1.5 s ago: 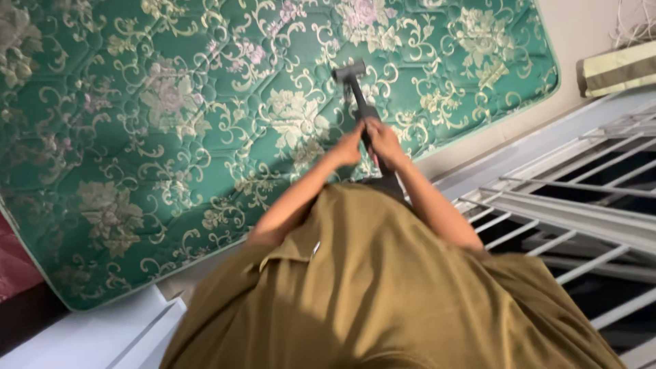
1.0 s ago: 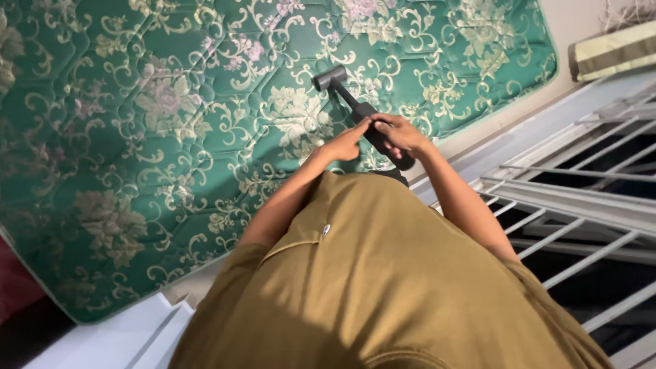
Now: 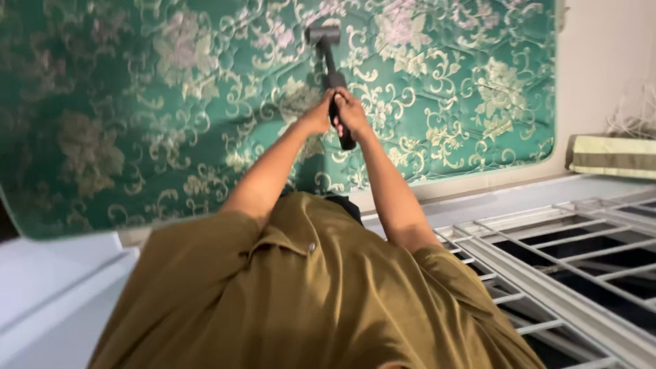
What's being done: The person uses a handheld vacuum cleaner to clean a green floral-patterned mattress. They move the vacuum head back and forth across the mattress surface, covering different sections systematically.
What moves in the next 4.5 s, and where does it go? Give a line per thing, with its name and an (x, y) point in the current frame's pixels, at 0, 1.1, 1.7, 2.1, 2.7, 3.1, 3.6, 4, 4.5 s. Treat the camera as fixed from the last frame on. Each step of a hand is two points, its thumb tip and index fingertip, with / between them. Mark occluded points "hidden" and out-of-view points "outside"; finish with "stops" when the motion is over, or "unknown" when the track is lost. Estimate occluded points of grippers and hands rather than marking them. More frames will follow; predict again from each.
black handheld vacuum cleaner: (335, 83) (324, 145) (328, 169) (330, 186) (334, 192) (359, 170) (364, 175) (378, 186) (423, 165)
left hand: (333, 121)/(337, 90) (303, 173)/(323, 147) (305, 190)/(327, 166) (300, 201)/(327, 185) (306, 201)/(331, 188) (327, 184)/(353, 166) (340, 190)/(358, 171) (338, 192)/(367, 183) (386, 173)/(416, 162)
right hand: (338, 97)/(334, 90) (318, 158)/(321, 149) (317, 180)/(320, 172) (320, 202)/(324, 193) (323, 206)/(328, 197) (351, 177)/(353, 172) (353, 181)/(353, 176) (370, 199)/(371, 190) (420, 174)/(419, 168)

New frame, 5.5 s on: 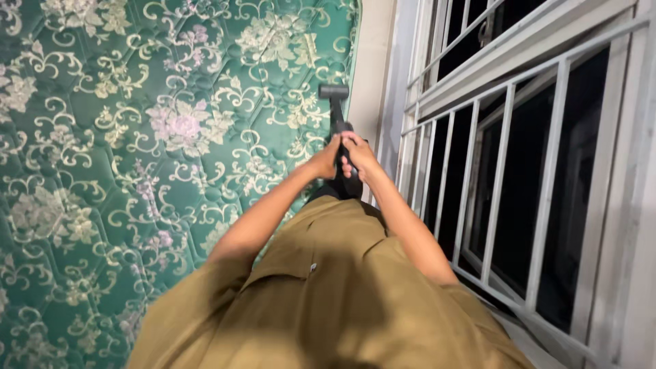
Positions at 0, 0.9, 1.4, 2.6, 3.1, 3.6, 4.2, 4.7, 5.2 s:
black handheld vacuum cleaner: (341, 130) (360, 35) (364, 27) (350, 22) outside outside outside outside outside
left hand: (339, 168)/(338, 132) (355, 80)/(353, 48) (354, 74)/(362, 40) (354, 76)/(351, 40) (309, 24)/outside (330, 18)/outside (308, 5)/outside outside (302, 16)/outside
right hand: (344, 138)/(341, 134) (363, 44)/(359, 41) (373, 30)/(369, 29) (364, 22)/(357, 25) outside outside outside outside outside

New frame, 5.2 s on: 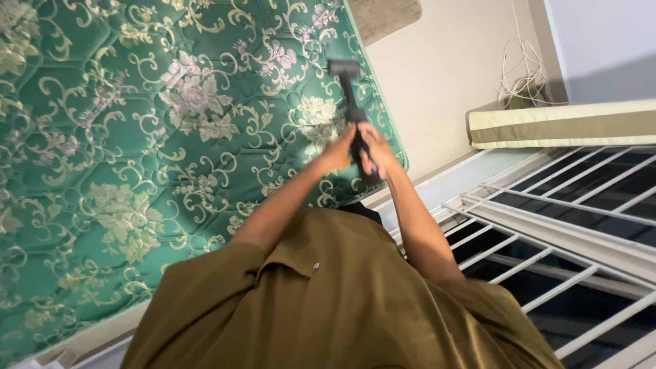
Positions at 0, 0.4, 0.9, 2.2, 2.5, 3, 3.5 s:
black handheld vacuum cleaner: (356, 117) (342, 146) (309, 135) (296, 148) (263, 104) (243, 118) (245, 216)
left hand: (351, 156)/(354, 119) (328, 182)/(340, 151) (308, 167)/(309, 135) (297, 189)/(304, 153) (265, 147)/(266, 116) (248, 155)/(246, 119) (241, 254)/(250, 224)
right hand: (365, 133)/(359, 128) (347, 164)/(343, 160) (312, 154)/(309, 152) (303, 163)/(299, 159) (261, 124)/(259, 121) (248, 128)/(243, 132) (244, 239)/(242, 235)

